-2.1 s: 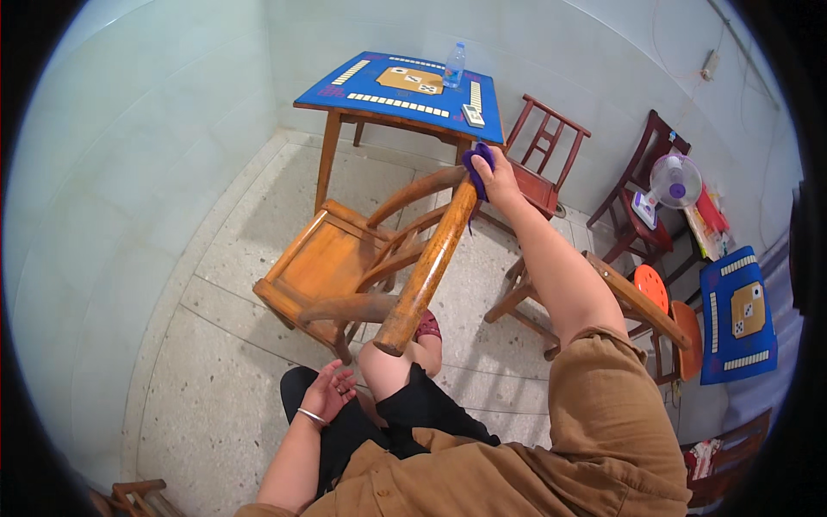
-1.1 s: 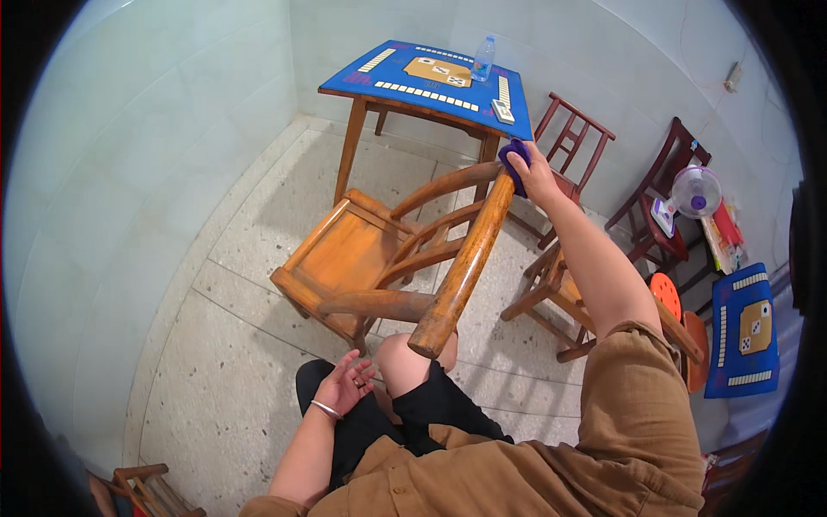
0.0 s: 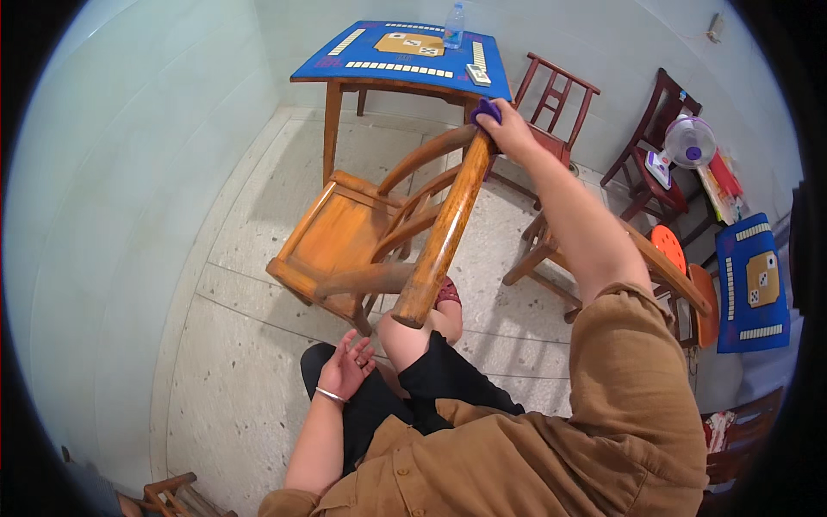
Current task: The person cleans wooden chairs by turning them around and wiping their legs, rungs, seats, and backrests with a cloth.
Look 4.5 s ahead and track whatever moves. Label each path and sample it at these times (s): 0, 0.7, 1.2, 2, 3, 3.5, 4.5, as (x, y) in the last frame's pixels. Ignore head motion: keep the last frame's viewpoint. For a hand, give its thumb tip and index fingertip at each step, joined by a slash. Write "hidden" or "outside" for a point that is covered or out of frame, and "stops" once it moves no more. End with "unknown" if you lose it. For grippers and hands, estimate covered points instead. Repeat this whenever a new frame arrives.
purple cloth: (486, 116) (485, 156) (465, 161) (471, 147) (456, 241) (512, 122) (488, 118)
left hand: (343, 341)/(355, 333) (344, 340)/(357, 332) (347, 338)/(358, 330) (429, 381)/(437, 369) (486, 453)/(506, 422) (498, 472)/(518, 437) outside/(575, 511)
right hand: (480, 118)/(488, 108) (478, 162)/(485, 142) (454, 181)/(459, 159) (458, 139)/(461, 137) (467, 260)/(460, 219) (510, 119)/(506, 111) (483, 120)/(491, 112)

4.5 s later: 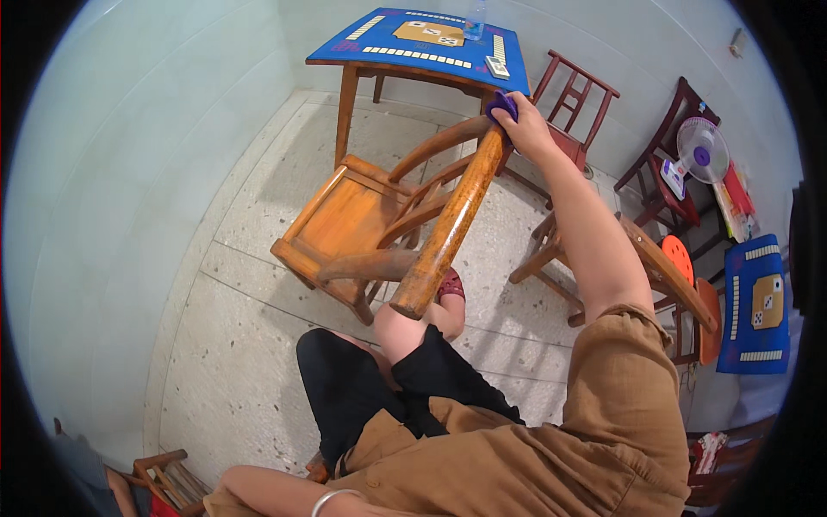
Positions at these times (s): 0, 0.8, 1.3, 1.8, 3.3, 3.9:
purple cloth: (501, 109) (507, 209) (418, 326) (329, 357) (419, 279) (326, 287)
orange-brown wooden chair: (381, 233) (381, 233) (381, 233) (381, 233) (400, 228) (388, 230)
left hand: outside (410, 471)/(432, 441) (329, 368)/(341, 347) (372, 348)/(378, 340) (438, 307)/(452, 284) (361, 283)/(348, 252)
right hand: (496, 110)/(505, 102) (519, 217)/(509, 196) (475, 278)/(446, 284) (365, 443)/(326, 418) (487, 142)/(483, 155) (481, 133)/(474, 149)

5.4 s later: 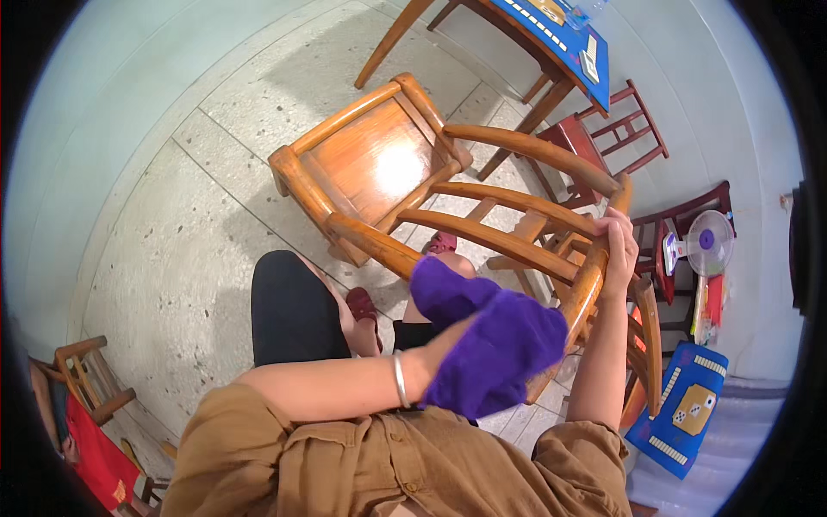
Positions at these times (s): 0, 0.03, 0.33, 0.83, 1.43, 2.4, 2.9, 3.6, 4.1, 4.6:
purple cloth: (491, 339) (476, 332) (351, 240) (464, 324) (509, 282) (490, 257) (488, 232) (338, 115) (336, 216) (315, 189)
orange-brown wooden chair: (420, 200) (418, 200) (430, 209) (434, 208) (441, 206) (433, 213) (434, 218) (432, 220) (426, 211) (427, 212)
left hand: (508, 356)/(529, 334) (503, 359)/(524, 334) (376, 238)/(378, 225) (502, 363)/(528, 316) (553, 295)/(554, 289) (530, 274)/(526, 263) (513, 245)/(516, 237) (350, 148)/(361, 124) (345, 237)/(357, 229) (330, 204)/(344, 189)
right hand: (614, 224)/(597, 229) (611, 223)/(594, 229) (618, 244)/(603, 249) (610, 247)/(611, 220) (610, 247)/(609, 219) (602, 255)/(619, 244) (622, 269)/(624, 261) (601, 274)/(617, 265) (608, 249)/(622, 235) (608, 252)/(623, 236)

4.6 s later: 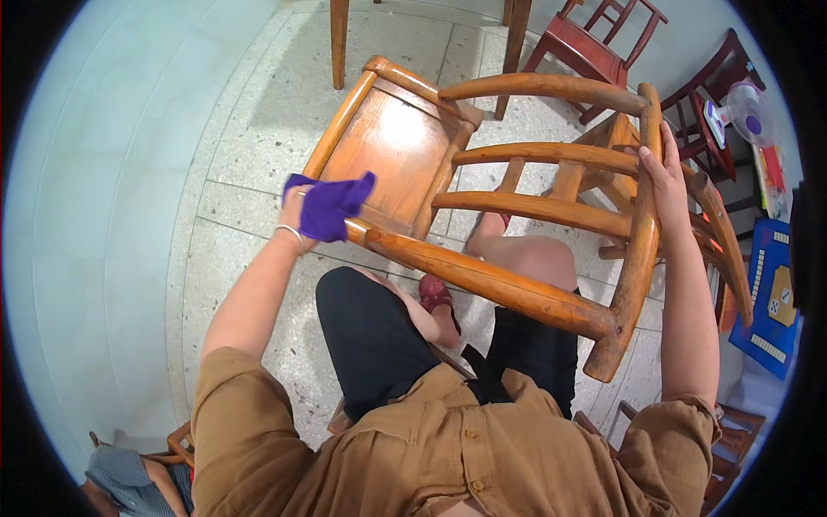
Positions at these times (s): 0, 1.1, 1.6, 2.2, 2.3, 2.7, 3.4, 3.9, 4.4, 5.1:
purple cloth: (326, 207) (324, 228) (335, 239) (307, 198) (313, 188) (323, 222) (345, 238) (380, 238) (356, 237) (364, 237)
orange-brown wooden chair: (446, 178) (444, 180) (449, 180) (447, 181) (446, 172) (435, 166) (419, 163) (429, 163) (417, 160) (422, 164)
left hand: (345, 214)/(353, 193) (308, 213)/(318, 210) (334, 233)/(342, 231) (332, 208)/(316, 209) (333, 207)/(319, 208) (325, 222)/(327, 225) (393, 229)/(387, 232) (393, 236)/(390, 247) (376, 218)/(361, 235) (373, 217)/(364, 230)
right hand: (646, 148)/(656, 123) (646, 149)/(655, 123) (649, 149)/(656, 124) (624, 85)/(625, 58) (612, 63)/(610, 41) (595, 41)/(587, 27) (560, 26)/(549, 18) (572, 30)/(564, 23) (556, 23)/(545, 19) (562, 24)/(550, 20)

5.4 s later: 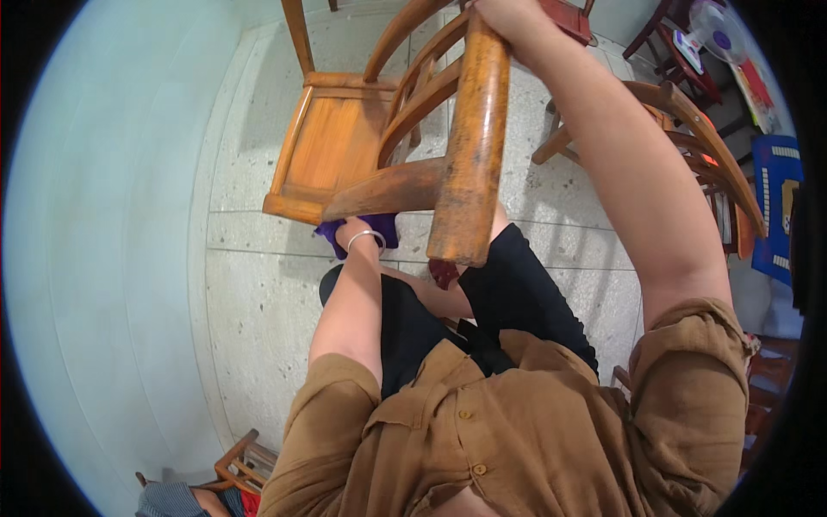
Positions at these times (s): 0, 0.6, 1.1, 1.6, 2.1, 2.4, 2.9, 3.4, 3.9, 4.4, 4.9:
purple cloth: (357, 233) (349, 239) (370, 224) (376, 229) (357, 205) (363, 169) (417, 257) (421, 294) (585, 142) (479, 10) (460, 60)
left hand: (344, 209)/(355, 224) (361, 220)/(352, 219) (387, 226)/(372, 234) (379, 224)/(380, 228) (396, 200)/(385, 196) (400, 198)/(394, 187) (402, 251)/(404, 240) (427, 322)/(422, 284) (392, 314)/(396, 289) (382, 312)/(386, 291) (407, 308)/(403, 280)
right hand: outside outside outside outside outside outside outside (427, 306)/(420, 277) (626, 165)/(586, 105) outside (444, 95)/(438, 76)

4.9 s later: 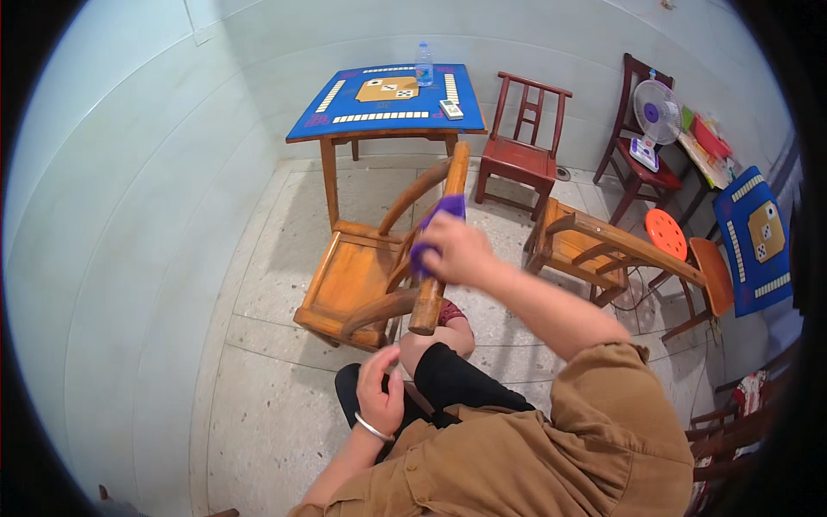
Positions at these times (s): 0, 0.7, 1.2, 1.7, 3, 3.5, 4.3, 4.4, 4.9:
purple cloth: (437, 233) (454, 202) (372, 324) (361, 382) (339, 381) (345, 360) (379, 304) (399, 297) (409, 301)
orange-brown wooden chair: (390, 280) (374, 271) (311, 314) (309, 334) (315, 346) (318, 356) stops
left hand: (402, 372)/(401, 353) (367, 343)/(381, 302) (198, 353)/(205, 339) (175, 333)/(182, 318) (184, 336)/(185, 333) (186, 382)/(188, 378) (185, 375)/(187, 371) stops
right hand: (428, 253)/(426, 242) (453, 187)/(453, 176) (372, 315)/(371, 301) (360, 363)/(358, 352) (359, 392)/(333, 383) (362, 377)/(345, 368) (388, 286)/(386, 282) (411, 275)/(409, 278) (443, 262)/(416, 267)

